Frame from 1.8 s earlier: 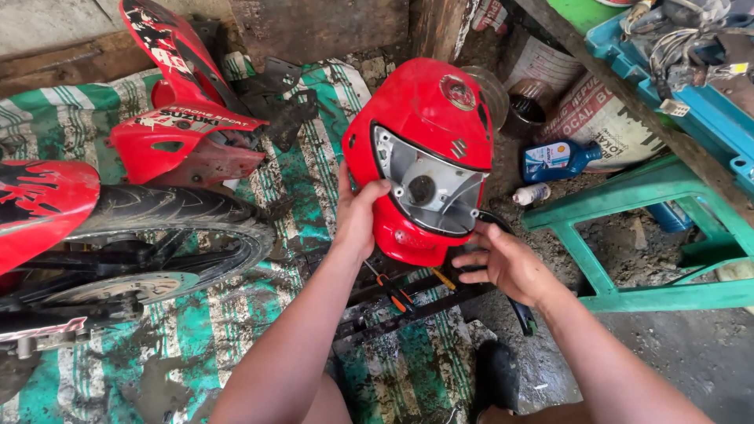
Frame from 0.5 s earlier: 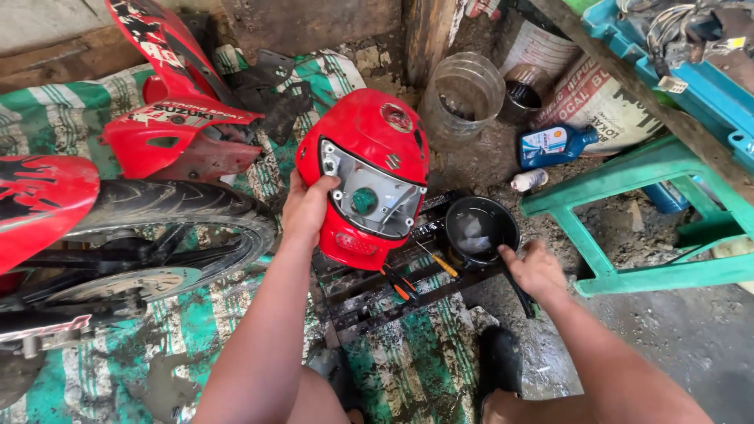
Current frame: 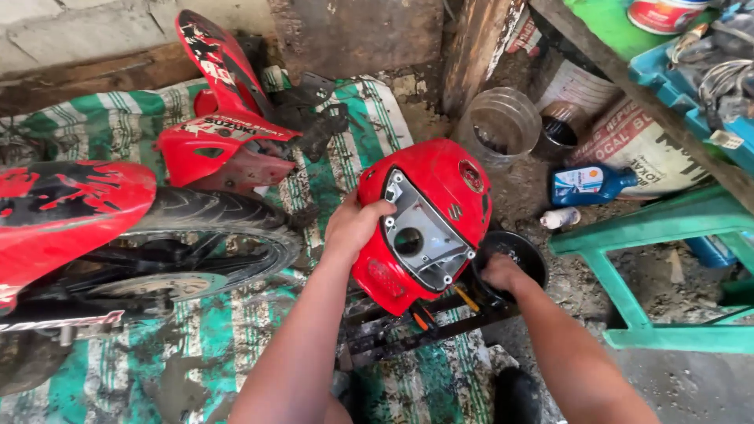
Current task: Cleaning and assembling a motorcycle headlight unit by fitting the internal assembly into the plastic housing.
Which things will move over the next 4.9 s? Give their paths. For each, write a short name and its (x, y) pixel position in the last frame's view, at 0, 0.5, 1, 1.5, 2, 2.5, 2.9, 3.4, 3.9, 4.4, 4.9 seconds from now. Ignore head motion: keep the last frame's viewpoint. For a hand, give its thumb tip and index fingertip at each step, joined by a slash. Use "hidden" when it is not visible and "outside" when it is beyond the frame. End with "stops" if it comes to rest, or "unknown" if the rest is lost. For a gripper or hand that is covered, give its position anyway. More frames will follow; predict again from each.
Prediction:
red motorcycle headlight housing: (424, 224) (446, 191) (445, 177) (466, 136) (464, 152) (458, 143) (454, 142) (450, 168) (453, 133) (439, 157) (432, 136)
wet grey cloth: (495, 204) (503, 121) (522, 174) (472, 286) (499, 117) (491, 272) (490, 260) (454, 99) (492, 270) (527, 165) (520, 191)
left hand: (400, 209)/(368, 194) (445, 162)/(416, 161) (446, 161)/(422, 132) (458, 160)/(432, 98) (461, 173)/(426, 123) (452, 175)/(408, 131) (449, 174)/(405, 138) (448, 178)/(411, 161) (427, 156)/(391, 133) (403, 184)/(411, 182) (404, 178)/(386, 154)
right hand: (478, 273)/(484, 270) (506, 107)/(492, 109) (520, 175)/(509, 174) (487, 295)/(473, 279) (511, 101)/(494, 101) (495, 284)/(487, 265) (495, 256)/(474, 245) (460, 92)/(443, 87) (490, 301)/(480, 272) (526, 162)/(529, 151) (519, 194)/(506, 172)

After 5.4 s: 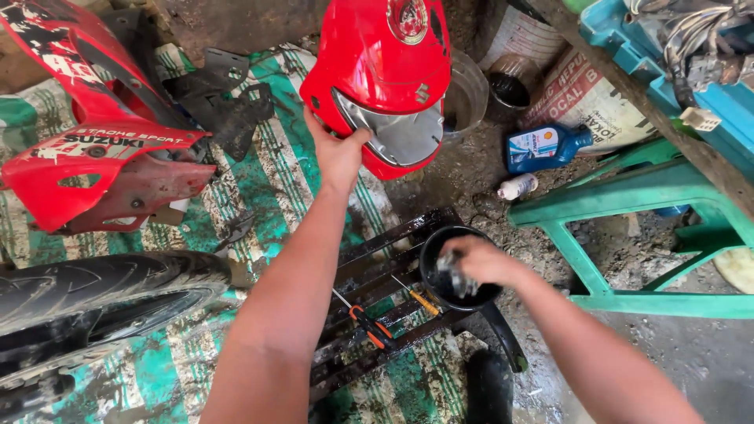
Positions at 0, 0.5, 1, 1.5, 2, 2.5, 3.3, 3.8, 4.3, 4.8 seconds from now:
red motorcycle headlight housing: (379, 82) (395, 85) (383, 63) (475, 57) (542, 66) (384, 99) (317, 171) (298, 200) (313, 234) (332, 227)
wet grey cloth: (455, 273) (426, 127) (475, 269) (459, 268) stops
left hand: (372, 130)/(309, 98) (391, 128)/(325, 110) (354, 136)/(283, 84) (420, 127)/(334, 28) (465, 120)/(399, 28) (361, 187)/(270, 139) (291, 270)/(209, 209) (259, 288)/(223, 233) (258, 318)/(195, 262) (275, 309)/(197, 230)
right hand: (469, 273)/(443, 261) (443, 123)/(415, 120) (473, 267)/(472, 256) outside/(471, 414) outside/(480, 411) (467, 358)/(475, 292) outside/(426, 394) (588, 323)/(604, 345) (605, 324)/(602, 324) (490, 397)/(489, 354)

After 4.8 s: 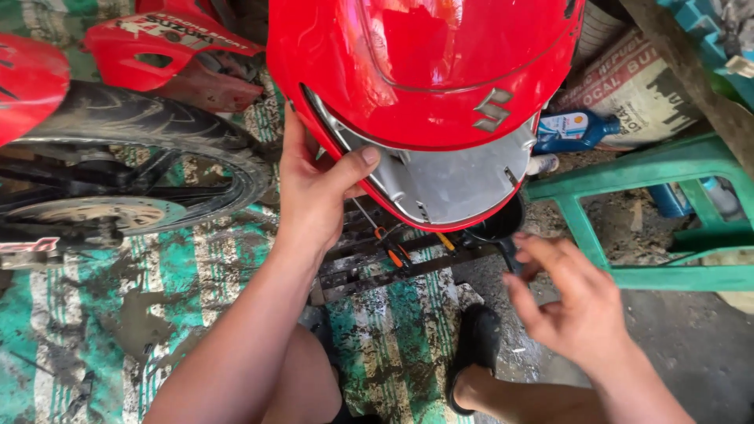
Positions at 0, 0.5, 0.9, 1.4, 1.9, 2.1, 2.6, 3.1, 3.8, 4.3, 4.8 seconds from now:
red motorcycle headlight housing: (424, 104) (432, 116) (440, 117) (368, 124) (354, 116) (363, 110) (382, 77) (381, 87) (362, 128) (358, 202) (382, 230)
wet grey cloth: (482, 219) (482, 219) (482, 219) (482, 219) (482, 219) (476, 211) (476, 219) (485, 212) (503, 205) (517, 218) (520, 221)
left hand: (367, 159)/(318, 90) (375, 172)/(338, 113) (387, 173)/(347, 109) (347, 151)/(299, 119) (328, 146)/(293, 128) (327, 142)/(293, 123) (349, 146)/(285, 104) (292, 131)/(294, 126) (283, 109)/(309, 140) (286, 179)/(316, 196) (320, 209)/(316, 228)
right hand: (511, 277)/(520, 235) (500, 257)/(502, 224) (464, 285)/(459, 243) (462, 290)/(472, 295) (444, 247)/(450, 242) (480, 211)/(482, 209) (475, 221)/(476, 211) (479, 208)/(487, 195) (495, 183)/(500, 193) (534, 225)/(506, 174) (525, 205)/(525, 187)

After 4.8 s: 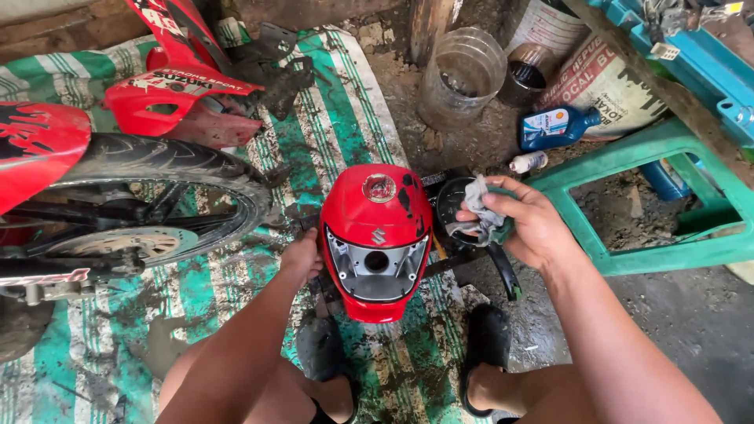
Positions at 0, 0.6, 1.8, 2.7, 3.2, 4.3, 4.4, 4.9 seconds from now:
wet grey cloth: (481, 212) (428, 239) (426, 229) (461, 233) (488, 216) (443, 235) (448, 230) (437, 236)
left hand: (317, 229)/(316, 248) (433, 218)/(422, 197) (451, 214)/(447, 190) (434, 204)/(433, 189) (445, 228)/(449, 203) (423, 216)/(446, 204) (438, 233)/(446, 202) (434, 227)/(432, 228)
right hand: (489, 198)/(487, 182) (436, 230)/(442, 201) (433, 250)/(445, 220) (479, 200)/(463, 199) (531, 211)/(521, 190) (457, 257)/(457, 215) (462, 251)/(461, 212) (463, 238)/(478, 214)

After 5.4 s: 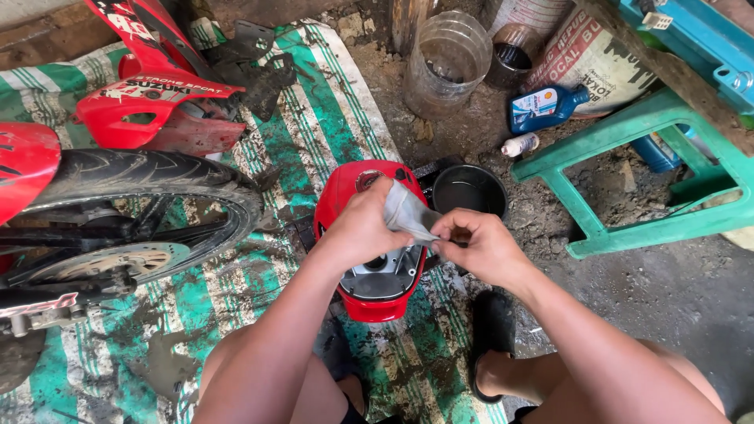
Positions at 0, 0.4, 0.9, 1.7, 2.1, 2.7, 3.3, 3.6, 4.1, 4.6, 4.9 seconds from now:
wet grey cloth: (409, 216) (425, 247) (432, 246) (441, 225) (452, 220) (455, 271) (433, 275) (433, 278) (437, 281) (428, 266) (438, 259)
left hand: (413, 248)/(396, 196) (419, 244)/(423, 230) (416, 254)/(417, 237) (425, 228)/(428, 218) (430, 237)/(429, 226) (401, 234)/(397, 213) (427, 290)/(418, 286) (420, 287)/(426, 271) (423, 286)/(423, 270) (424, 289)/(424, 280) (417, 260)/(422, 263)
right hand: (436, 251)/(434, 238) (445, 229)/(436, 226) (447, 230)/(437, 232) (456, 224)/(455, 196) (462, 209)/(462, 202) (444, 250)/(449, 236) (420, 249)/(431, 242) (426, 253)/(435, 247) (431, 253)/(436, 244) (433, 254)/(436, 249) (434, 253)/(432, 251)

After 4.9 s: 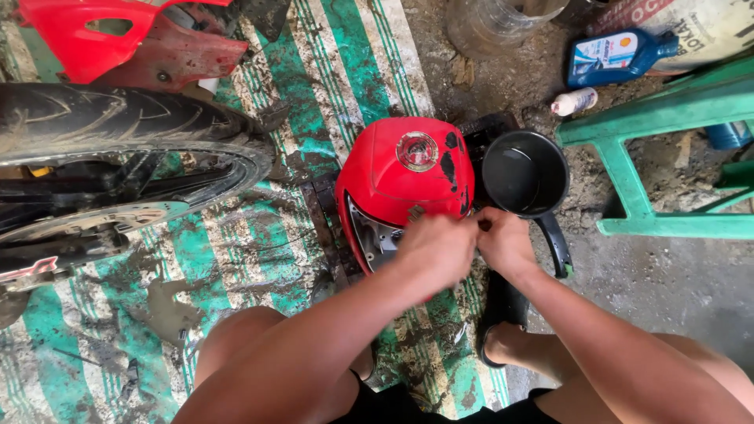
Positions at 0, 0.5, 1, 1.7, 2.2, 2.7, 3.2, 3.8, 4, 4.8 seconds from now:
wet grey cloth: (476, 236) (469, 241) (461, 262) (458, 267) (461, 240) (462, 245) (454, 280) (453, 291) (448, 291) (463, 269)
left hand: (465, 247)/(466, 248) (443, 232)/(445, 163) (441, 228)/(443, 160) (439, 224)/(442, 160) (440, 223)/(444, 160) (440, 223)/(444, 158) (445, 223)/(442, 153) (447, 216)/(441, 147) (456, 215)/(444, 146) (374, 121)/(326, 117)
right hand: (474, 229)/(469, 224) (472, 230)/(468, 221) (466, 249)/(463, 240) (460, 252)/(456, 241) (471, 216)/(471, 207) (468, 225)/(467, 220) (466, 252)/(462, 248) (461, 265)/(464, 256) (459, 263)/(461, 258) (463, 257)/(481, 240)

